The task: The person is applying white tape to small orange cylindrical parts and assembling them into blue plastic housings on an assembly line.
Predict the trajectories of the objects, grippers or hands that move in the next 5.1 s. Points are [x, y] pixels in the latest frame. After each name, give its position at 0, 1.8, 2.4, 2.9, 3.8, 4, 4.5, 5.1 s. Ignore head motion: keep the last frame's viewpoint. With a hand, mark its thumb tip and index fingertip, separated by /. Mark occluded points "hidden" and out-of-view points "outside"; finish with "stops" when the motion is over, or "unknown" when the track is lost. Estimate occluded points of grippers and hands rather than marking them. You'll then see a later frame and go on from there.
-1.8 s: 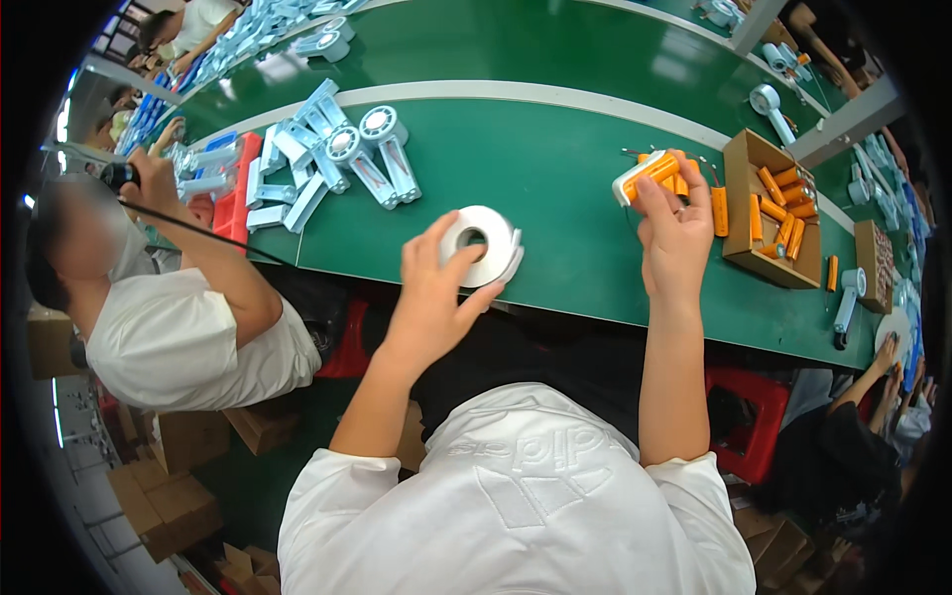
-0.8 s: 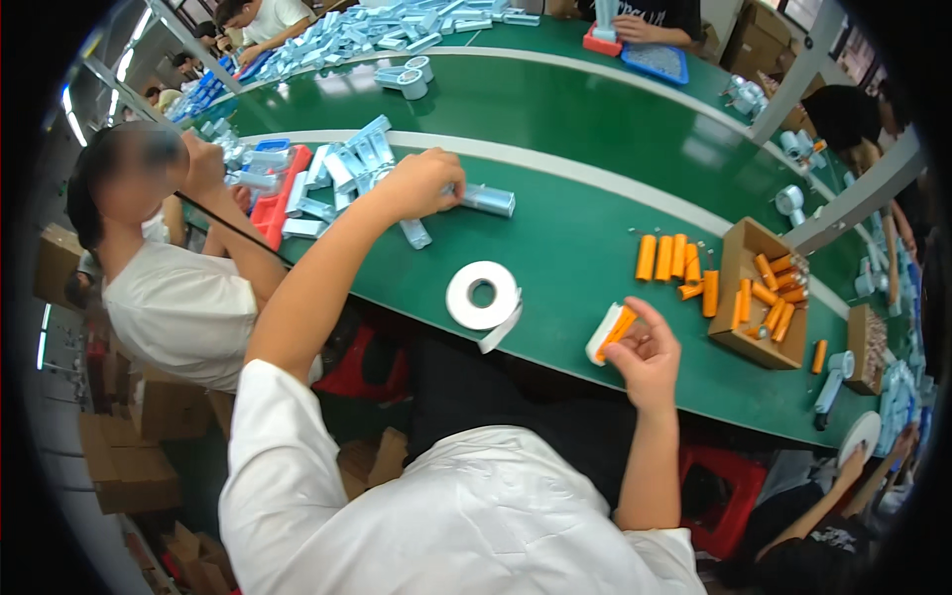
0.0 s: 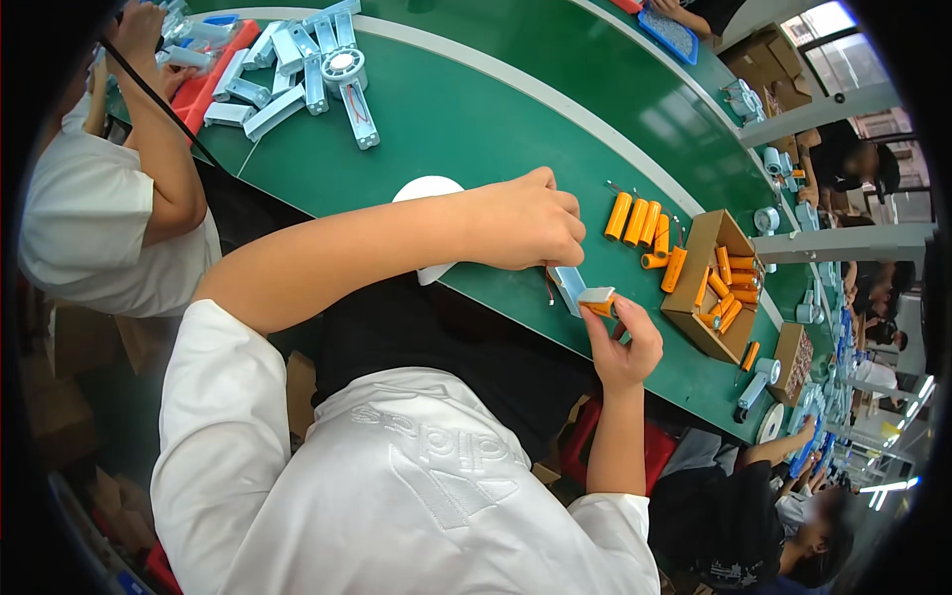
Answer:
orange cylindrical battery: [598, 303] hidden [588, 297] [588, 274] hidden hidden hidden hidden
light blue fan housing: [565, 280] [552, 268] [566, 278] [563, 276] [559, 281] [555, 270] [553, 270] [563, 300]
left hand: [545, 257]/[540, 253] [545, 259]/[546, 258] [545, 258]/[544, 256] [544, 256]/[544, 253] [546, 255]/[551, 255] [545, 252]/[552, 254] [541, 253]/[546, 253] [544, 291]/[540, 289]
right hand: [585, 307]/[617, 300] [560, 270]/[560, 253] [585, 299]/[593, 285] [578, 282]/[589, 270] [565, 277]/[572, 259] [556, 288]/[563, 257] [557, 290]/[559, 247] [558, 287]/[544, 299]

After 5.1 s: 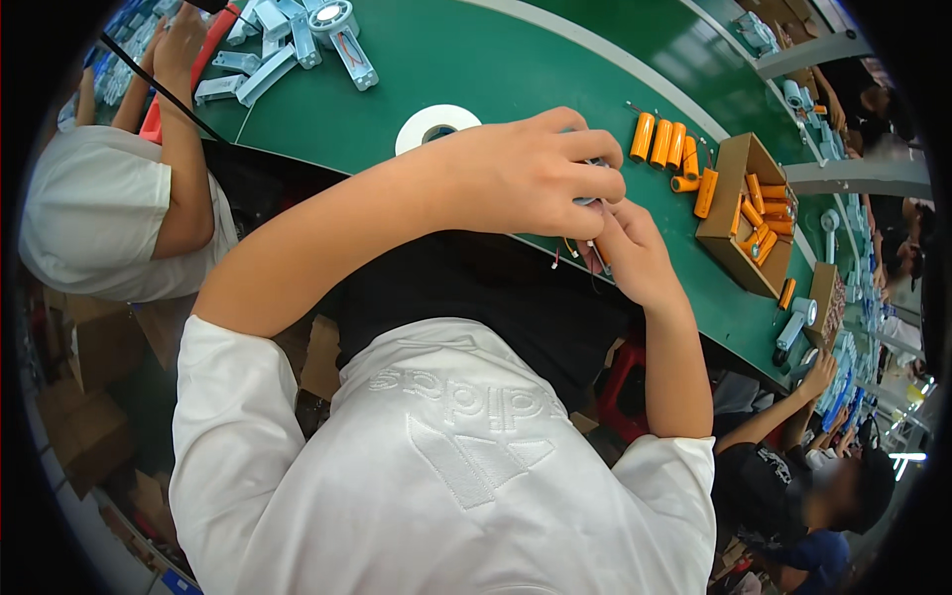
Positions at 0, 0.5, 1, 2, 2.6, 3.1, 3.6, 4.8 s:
orange cylindrical battery: hidden [591, 233] [581, 214] [674, 65] outside outside stops
orange cylindrical battery: [641, 137] [641, 137] [641, 137] [641, 137] [641, 137] [641, 137] [641, 137] [557, 228]
light blue fan housing: [592, 223] [577, 215] [552, 211] [644, 60] outside outside stops
light blue fan housing: hidden hidden outside outside outside outside outside [515, 86]
light blue fan housing: hidden hidden outside outside outside outside outside [543, 56]
left hand: [571, 215]/[566, 211] [555, 215]/[541, 215] [541, 239]/[537, 252] [533, 79]/[549, 70] outside outside outside [575, 256]/[590, 221]
right hand: [585, 213]/[572, 226] [604, 217]/[583, 210] [607, 211]/[599, 175] [626, 237]/[645, 212] [599, 251]/[608, 246] [603, 255]/[609, 251] [615, 238]/[616, 239] [579, 246]/[619, 193]

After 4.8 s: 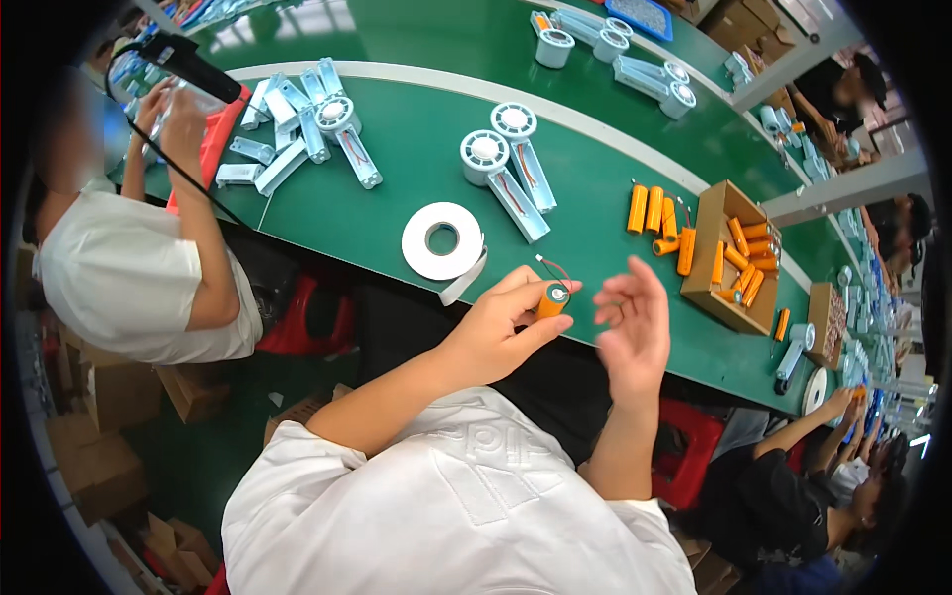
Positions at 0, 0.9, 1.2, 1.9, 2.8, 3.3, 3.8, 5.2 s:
white tape roll: [442, 241] [442, 241] [442, 241] [442, 241] [458, 230] [485, 266] [498, 319] [500, 258]
orange cylindrical battery: [552, 300] [540, 337] [536, 339] [551, 353] [527, 292] [543, 321] [536, 323] [623, 272]
left hand: [564, 330]/[576, 297] [549, 357]/[561, 328] [538, 356]/[557, 326] [511, 350]/[544, 315] [477, 284]/[458, 246] [479, 304]/[464, 269] [464, 343]/[475, 325] [470, 206]/[479, 185]
right hand: [565, 323]/[597, 272] [575, 362]/[576, 314] [545, 367]/[551, 322] [544, 373]/[576, 332] [527, 315]/[545, 249] [537, 347]/[554, 285] [542, 354]/[532, 296] [616, 282]/[654, 252]

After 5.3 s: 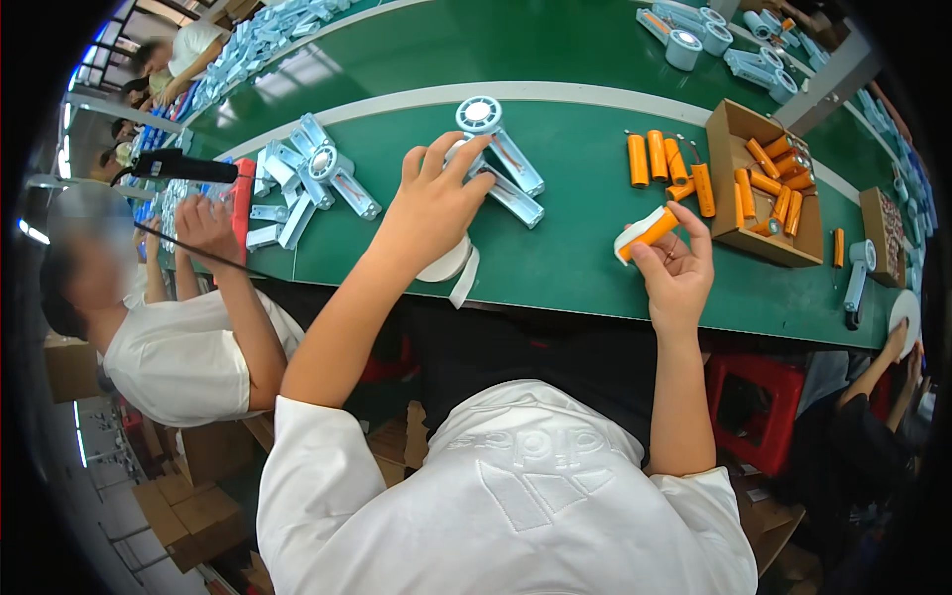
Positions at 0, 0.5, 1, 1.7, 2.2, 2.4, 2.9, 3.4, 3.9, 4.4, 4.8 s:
orange cylindrical battery: [649, 234] [652, 244] [665, 247] [660, 298] [592, 282] [574, 275] [572, 275] [569, 275] [587, 270] [623, 71] [617, 38]
light blue fan housing: [494, 181] [501, 178] [496, 201] [567, 259] [567, 259] [556, 255] [540, 247] [561, 264] [574, 263] [591, 64] [595, 38]
left hand: [482, 193]/[487, 180] [460, 173]/[473, 170] [460, 195]/[471, 190] [539, 257]/[536, 256] [551, 263]/[542, 263] [551, 262]/[540, 261] [551, 260]/[540, 258] [553, 263]/[558, 257] [545, 266]/[562, 262] [549, 69]/[566, 65] [575, 49]/[568, 29]
right hand: [637, 243]/[673, 201] [620, 258]/[649, 207] [635, 256]/[663, 202] [632, 288]/[663, 264] [615, 287]/[622, 281] [607, 281]/[599, 259] [597, 281]/[575, 246] [604, 270]/[599, 249] [592, 270]/[592, 265] [651, 240]/[653, 213] [642, 246]/[641, 220]

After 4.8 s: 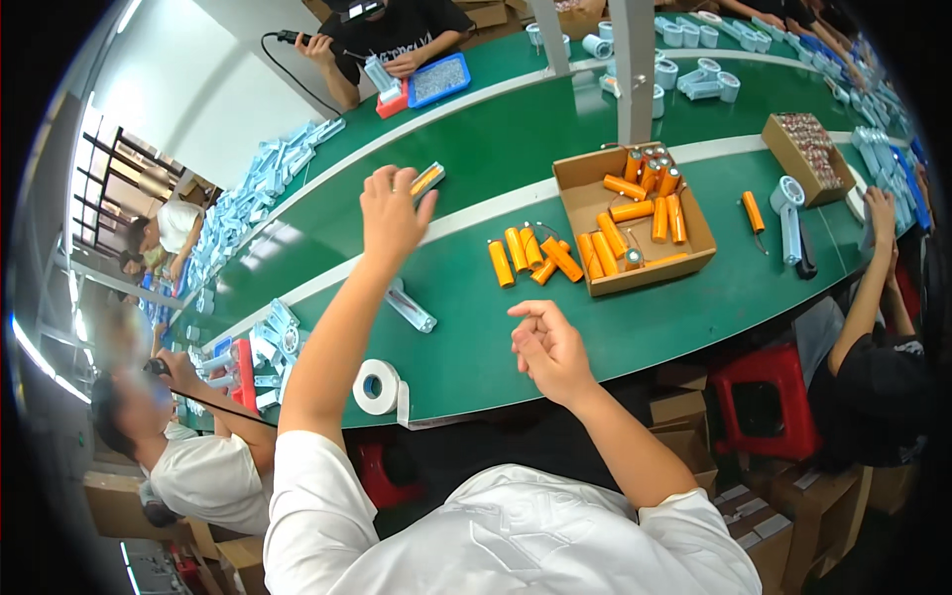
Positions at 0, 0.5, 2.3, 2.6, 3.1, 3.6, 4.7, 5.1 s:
white tape roll: [375, 387] [375, 387] [376, 383] [395, 393] [373, 363] [427, 404] [424, 374] [436, 373]
orange cylindrical battery: [501, 263] [485, 252] [477, 388] [436, 372] [417, 424] [453, 390] [407, 356] [416, 350]
light blue fan housing: [414, 189] [401, 208] stops
left hand: [428, 189]/[414, 177] [490, 266]/[475, 267] [383, 415]/[377, 393] [408, 417]/[391, 404] [414, 390]/[388, 381] [438, 432]/[422, 414] [444, 399]/[434, 377] [435, 394]/[444, 383]
right hand: [519, 335]/[512, 314] [521, 332]/[516, 310] [483, 401]/[476, 352] [449, 374]/[441, 331] [430, 436]/[416, 389] [468, 396]/[448, 356] [421, 362]/[419, 326] [424, 356]/[423, 330]

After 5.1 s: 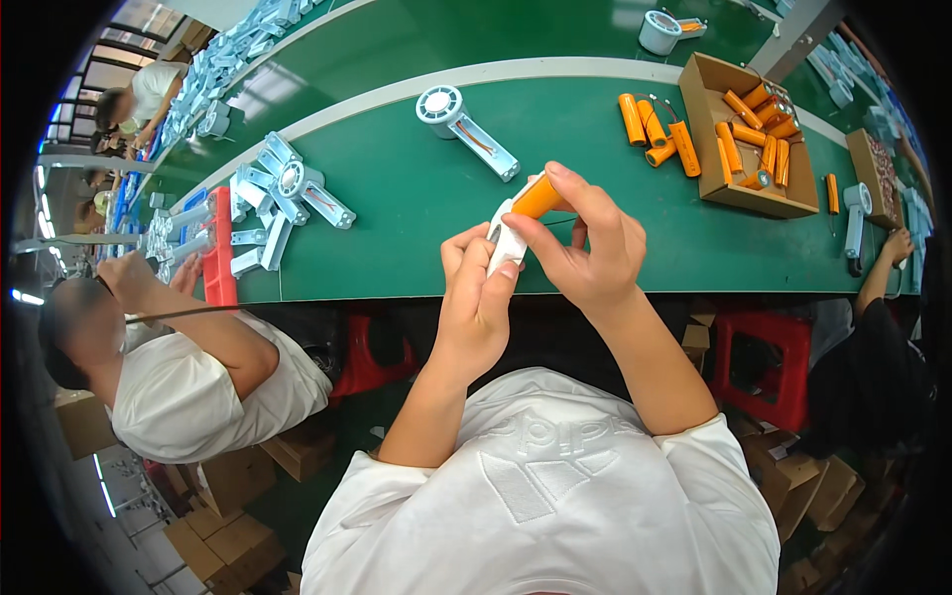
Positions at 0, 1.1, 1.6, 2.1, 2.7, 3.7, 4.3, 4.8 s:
white tape roll: [507, 238] [418, 233] stops
orange cylindrical battery: [537, 198] [633, 181] [644, 185] [616, 256] hidden hidden hidden [593, 184]
light blue fan housing: [463, 128] [471, 136] [503, 175] [563, 230] [535, 215] [538, 227] [547, 217] [585, 163]
left hand: [508, 266]/[514, 253] [455, 142]/[469, 126] [474, 185]/[480, 179] [531, 232]/[533, 229] [534, 230]/[521, 232] [541, 268]/[520, 278] [442, 245]/[437, 248] [378, 221]/[376, 226]
right hand: [512, 211]/[552, 172] [629, 194]/[654, 151] [632, 206]/[660, 159] [604, 257]/[630, 250] [584, 239]/[568, 218] [556, 264]/[547, 257] [563, 247]/[552, 250] [599, 197]/[578, 174]

